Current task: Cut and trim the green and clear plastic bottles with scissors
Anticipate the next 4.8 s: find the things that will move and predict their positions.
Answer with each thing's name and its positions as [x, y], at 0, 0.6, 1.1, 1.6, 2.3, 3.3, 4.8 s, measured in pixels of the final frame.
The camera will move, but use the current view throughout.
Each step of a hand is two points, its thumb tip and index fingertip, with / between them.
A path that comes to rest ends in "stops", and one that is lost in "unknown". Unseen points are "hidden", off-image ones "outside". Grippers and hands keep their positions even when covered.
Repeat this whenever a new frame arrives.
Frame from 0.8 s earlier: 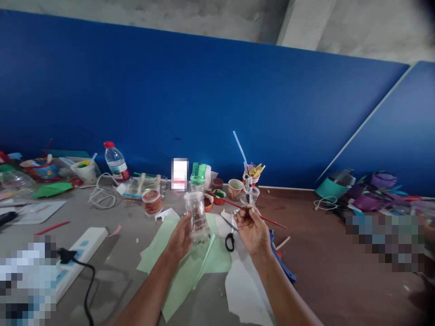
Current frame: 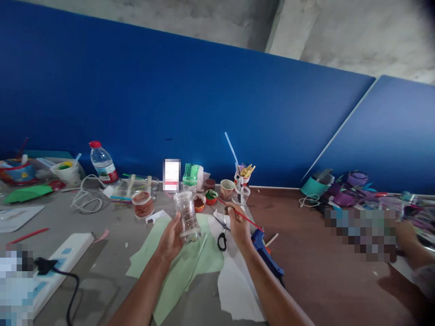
red paintbrush: [238, 212] [235, 209] [230, 208] [236, 204] [228, 197] [247, 196] [237, 224]
right hand: [230, 208]/[225, 205] [224, 203]/[218, 200] [220, 205]/[213, 203] [229, 202]/[224, 199] [222, 196]/[217, 195] [234, 192]/[229, 192] [226, 217]/[219, 216]

